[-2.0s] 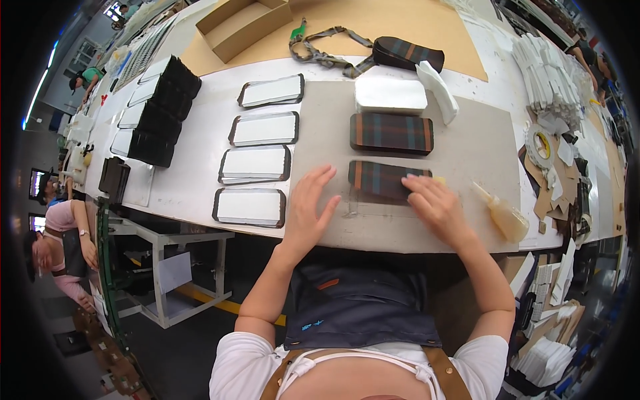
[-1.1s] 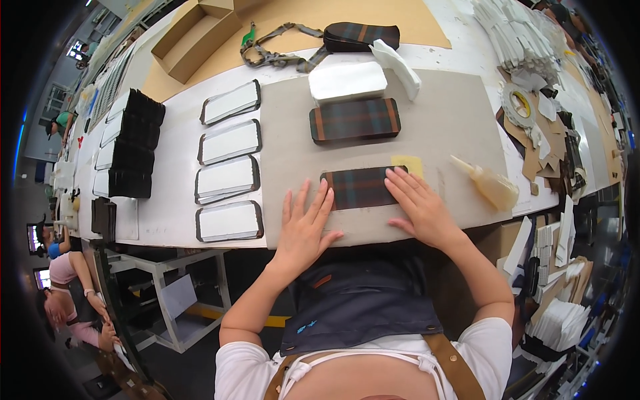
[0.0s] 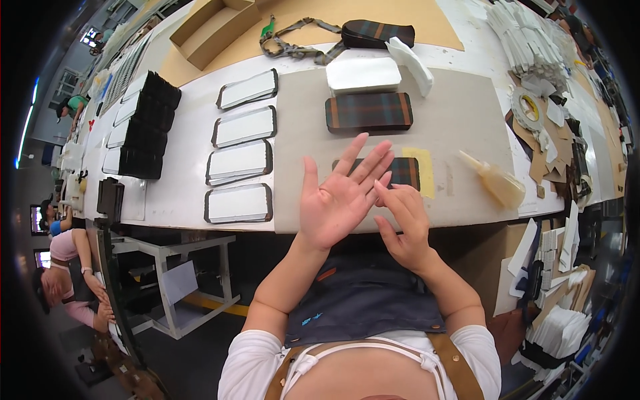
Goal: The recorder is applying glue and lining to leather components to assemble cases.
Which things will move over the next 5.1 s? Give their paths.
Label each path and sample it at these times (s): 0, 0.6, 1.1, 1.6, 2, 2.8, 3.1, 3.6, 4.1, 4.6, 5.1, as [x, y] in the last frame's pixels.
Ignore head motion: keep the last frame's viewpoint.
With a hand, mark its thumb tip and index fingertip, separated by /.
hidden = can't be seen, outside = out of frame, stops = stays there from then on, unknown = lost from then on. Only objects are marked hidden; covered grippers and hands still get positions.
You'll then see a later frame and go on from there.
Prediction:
white padding piece: [411, 65] [411, 65] [411, 65] [411, 65] [411, 65] [375, 39] [366, 73] [361, 71] [367, 70] stops
left hand: [307, 151]/[367, 135] [334, 140]/[400, 140] [336, 126]/[399, 122] [311, 189]/[380, 114] [365, 170]/[371, 144] [308, 192]/[317, 181] [318, 192]/[326, 182] [312, 194]/[320, 184] stops
right hand: [372, 216]/[375, 186] [398, 174]/[401, 168] [469, 156]/[470, 129] [420, 201]/[391, 146] [524, 186]/[511, 150] [417, 49]/[403, 42] [390, 65]/[380, 65] [380, 98]/[376, 82] [552, 237]/[558, 233] [564, 237]/[570, 236] [578, 241]/[578, 241]

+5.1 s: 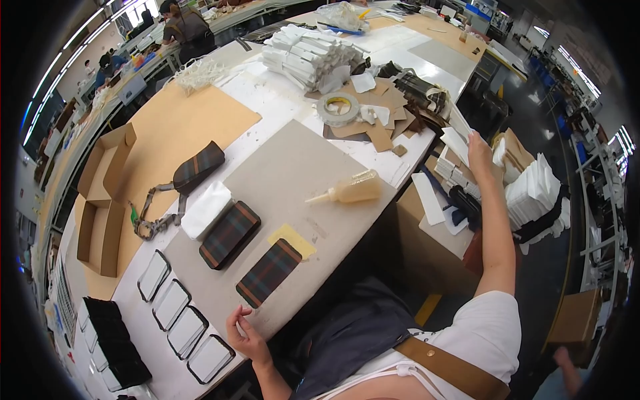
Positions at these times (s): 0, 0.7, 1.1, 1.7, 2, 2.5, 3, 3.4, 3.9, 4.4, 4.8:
stack of white strips: [461, 125] [225, 233] [238, 243] [240, 243] [238, 245] [218, 242] [224, 242] [226, 242] [228, 243] [238, 240] [233, 242]
left hand: [240, 316]/[240, 306] [257, 239]/[243, 219] [259, 251]/[248, 227] [261, 255]/[247, 228] [259, 257]/[245, 231] [231, 242]/[221, 225] [240, 244]/[230, 225] [246, 244]/[237, 229] [248, 245]/[241, 229] [261, 247]/[250, 230] [255, 246]/[244, 229]
right hand: [468, 136]/[470, 134] [267, 248]/[255, 227] [265, 259]/[256, 238] [262, 262]/[252, 241] [261, 262]/[254, 237] [271, 173]/[278, 173] [283, 180]/[288, 175] [249, 257]/[247, 238] [253, 253]/[250, 240] [248, 238]/[239, 226] [246, 227]/[243, 218]

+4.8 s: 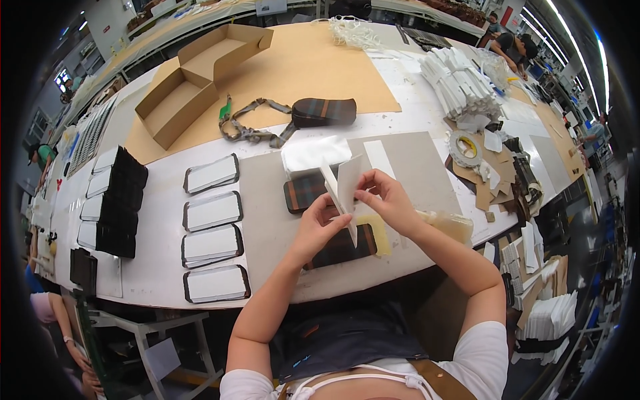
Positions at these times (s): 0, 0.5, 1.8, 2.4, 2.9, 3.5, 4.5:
stack of white strips: [337, 200] [337, 198] [344, 205] [347, 205] [347, 221] [343, 205] [343, 204]
white strip: [349, 182] [401, 160] stops
white strip: hidden hidden hidden hidden [347, 191] [421, 160] [416, 162]
right hand: [355, 195]/[355, 185] [404, 156]/[407, 154] [344, 209]/[343, 191] [345, 210]/[345, 192] [354, 202]/[357, 187] [425, 153]/[427, 156] [354, 207]/[349, 197]

